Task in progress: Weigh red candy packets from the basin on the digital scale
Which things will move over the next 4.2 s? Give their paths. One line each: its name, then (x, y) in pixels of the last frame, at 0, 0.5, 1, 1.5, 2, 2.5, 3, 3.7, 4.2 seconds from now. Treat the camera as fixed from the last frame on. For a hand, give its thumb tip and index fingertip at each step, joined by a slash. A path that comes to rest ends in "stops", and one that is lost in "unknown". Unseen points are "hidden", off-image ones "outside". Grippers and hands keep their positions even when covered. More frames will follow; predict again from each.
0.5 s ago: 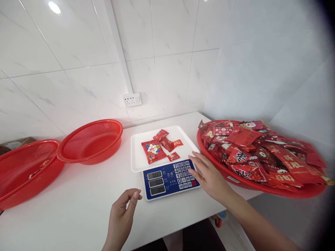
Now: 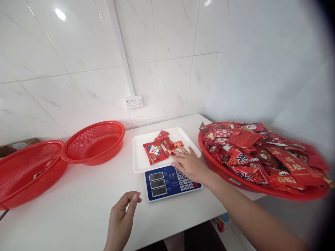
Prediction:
red plastic colander basket: (95, 143) (95, 143) (95, 143) (94, 142) (91, 156) stops
large red candy packet with colorful print: (155, 152) (155, 152) (155, 152) (155, 152) (155, 152) (157, 156) (161, 156) (102, 162) (102, 162)
bunch of small red candy packets: (167, 142) (165, 142) (167, 145) (170, 144) (170, 144) (170, 144) (160, 141) (167, 142) (171, 143)
red candy packet with gold lettering: (178, 144) (178, 144) (178, 144) (178, 144) (178, 144) (178, 144) (178, 144) (178, 148) (183, 151)
left hand: (137, 194)/(140, 198) (132, 197)/(136, 199) (123, 187)/(123, 184) (109, 156)/(104, 151) (144, 158)/(142, 150) (158, 155)/(154, 140) (162, 142)/(161, 146) unknown
right hand: (173, 163)/(169, 159) (164, 147)/(162, 143) (160, 142)/(160, 136) (196, 169)/(190, 156) (185, 167)/(181, 158) (174, 158)/(169, 154) (158, 146)/(158, 142) (179, 150)/(174, 147) (186, 142)/(179, 140)

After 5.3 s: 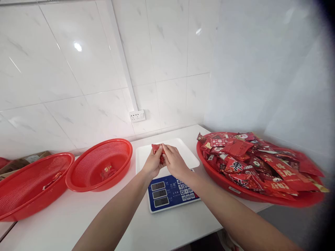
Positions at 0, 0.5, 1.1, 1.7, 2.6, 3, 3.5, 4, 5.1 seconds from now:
bunch of small red candy packets: (159, 153) (147, 146) (127, 161) (111, 173) stops
plain red square candy packet: hidden hidden hidden hidden hidden (207, 138) (177, 155) stops
red and white patterned candy packet: hidden hidden hidden hidden hidden hidden (217, 143) (181, 142) (181, 142)
left hand: (163, 144)/(162, 147) (154, 144)/(154, 143) unknown
right hand: (164, 153)/(159, 144) (153, 153)/(150, 138) (153, 164)/(148, 146) (212, 164)/(204, 162) (233, 152)/(222, 144) (206, 141)/(200, 133) (220, 147)/(214, 142) (191, 146)/(187, 137) (222, 160)/(211, 154)

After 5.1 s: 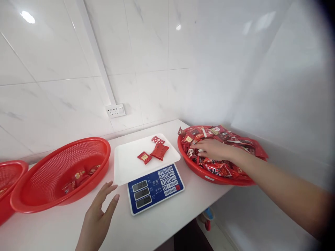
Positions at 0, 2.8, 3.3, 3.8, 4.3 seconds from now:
right hand: (200, 153)/(191, 148) (201, 161)/(186, 149) (195, 145)/(191, 148) (157, 153)/(152, 152) (155, 149)/(151, 144)

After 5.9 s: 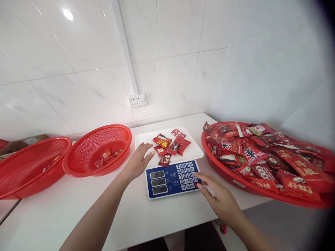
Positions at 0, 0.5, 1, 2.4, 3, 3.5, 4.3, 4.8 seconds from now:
small red and gold candy packet: (160, 151) (160, 151) (160, 151) (160, 151) (160, 151) (160, 151) (156, 148) (188, 202)
red and white patterned candy packet: (178, 133) (178, 133) (178, 133) (178, 133) (179, 134) (168, 137) stops
dark red candy packet with white label: (165, 160) (165, 160) (166, 157) (200, 205) (205, 205) (203, 203) (199, 204) (203, 205)
left hand: (154, 152)/(154, 145) (158, 157)/(157, 151) (166, 163)/(167, 163) (184, 152)/(181, 139) (187, 135)/(185, 132) (158, 134)/(161, 133) (153, 149)/(153, 153) (188, 182)/(184, 168)
right hand: (199, 184)/(194, 175) (198, 185)/(193, 176) (199, 186)/(193, 179) (192, 204)/(185, 204) (196, 206)/(188, 201) (193, 204)/(187, 200) (189, 203)/(183, 200) (190, 207)/(184, 197)

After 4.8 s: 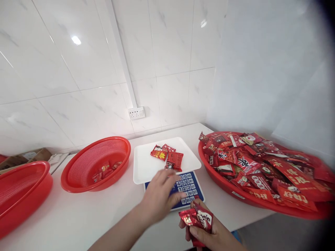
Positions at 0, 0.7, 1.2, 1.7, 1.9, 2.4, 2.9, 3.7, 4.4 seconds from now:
small red and gold candy packet: (188, 217) (197, 214) (198, 217) hidden hidden hidden hidden hidden hidden
dark red candy packet with cartoon face: (170, 166) (160, 171) (156, 173) (156, 169) stops
dark red candy packet with white label: (203, 220) (213, 221) (213, 223) (209, 220) (201, 228) (187, 241) (185, 240) (188, 239) hidden
left hand: (186, 194)/(182, 180) (182, 170)/(178, 152) (176, 159)/(171, 149) (148, 170)/(155, 169) (168, 223)/(171, 217) (180, 243)/(182, 232) (179, 242)/(181, 241) (179, 241)/(182, 242) (116, 184)/(113, 175)
right hand: (189, 222)/(183, 211) (198, 222)/(193, 212) (198, 226)/(194, 217) (197, 224)/(190, 203) (192, 239)/(179, 206) outside/(169, 215) outside/(164, 218) outside/(165, 221) unknown

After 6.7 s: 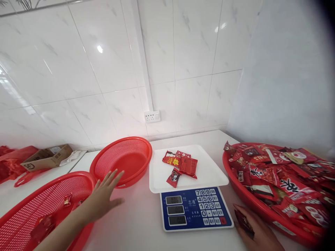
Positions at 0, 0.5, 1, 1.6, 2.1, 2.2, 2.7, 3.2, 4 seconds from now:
red plastic colander basket: (122, 162) (122, 162) (120, 164) (116, 170) stops
plain red square candy packet: (188, 166) (188, 166) (188, 166) (188, 166) (188, 166) (188, 166) (188, 166) (188, 166) (157, 149)
red and white patterned candy packet: (183, 155) (183, 155) (183, 155) (183, 155) (183, 155) (183, 155) (183, 155) (183, 155) (156, 155)
red and yellow candy packet: (172, 159) (172, 159) (172, 159) (172, 159) (178, 161) (179, 162) (160, 153) (117, 177) (117, 177)
dark red candy packet with cartoon face: (174, 178) (174, 178) (174, 178) (174, 178) (174, 170) (174, 166) (156, 155) (113, 181) hidden
left hand: (118, 193)/(120, 170) (91, 188)/(95, 169) (110, 190)/(110, 189) (152, 177)/(151, 161) (180, 176)/(178, 156) (179, 172)/(177, 158) (158, 153)/(157, 147) (192, 164)/(184, 149) (162, 152)/(161, 141)

